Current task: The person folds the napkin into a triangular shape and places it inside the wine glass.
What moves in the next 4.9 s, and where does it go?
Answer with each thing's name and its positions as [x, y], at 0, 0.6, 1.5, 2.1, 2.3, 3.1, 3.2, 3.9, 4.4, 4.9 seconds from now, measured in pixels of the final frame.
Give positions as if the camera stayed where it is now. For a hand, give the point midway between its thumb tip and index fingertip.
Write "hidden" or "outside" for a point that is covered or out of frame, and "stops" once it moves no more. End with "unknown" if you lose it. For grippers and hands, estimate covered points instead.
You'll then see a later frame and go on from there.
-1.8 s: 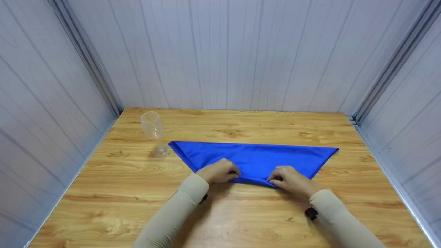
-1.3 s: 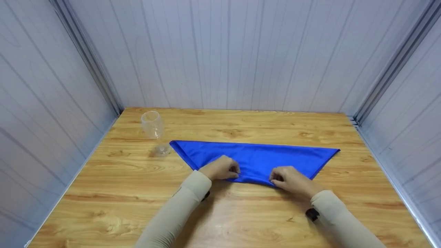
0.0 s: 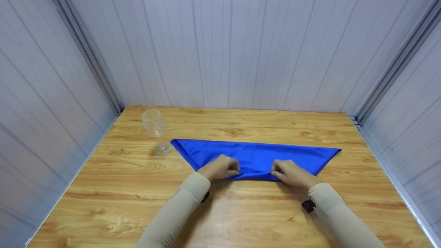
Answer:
left hand: [236, 171] [236, 172] [236, 180] [236, 184] [236, 186] [235, 181] [236, 179] [235, 174] stops

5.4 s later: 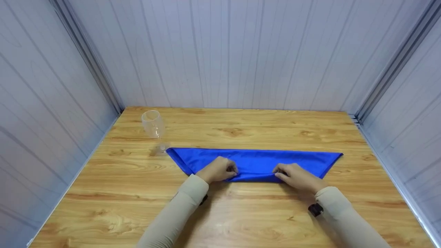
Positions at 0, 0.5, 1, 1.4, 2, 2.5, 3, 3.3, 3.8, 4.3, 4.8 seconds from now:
left hand: [235, 173] [234, 172] [234, 174] [234, 178] [234, 179] [234, 184] [233, 182] [233, 179] [233, 173] stops

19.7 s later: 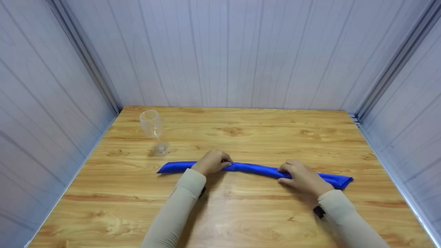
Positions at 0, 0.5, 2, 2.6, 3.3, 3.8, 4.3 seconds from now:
left hand: [229, 163] [229, 162] [242, 166] [242, 167] [245, 168] [245, 165] unknown
right hand: [275, 174] [277, 168] [277, 168] [264, 168] [263, 169] [261, 168] unknown

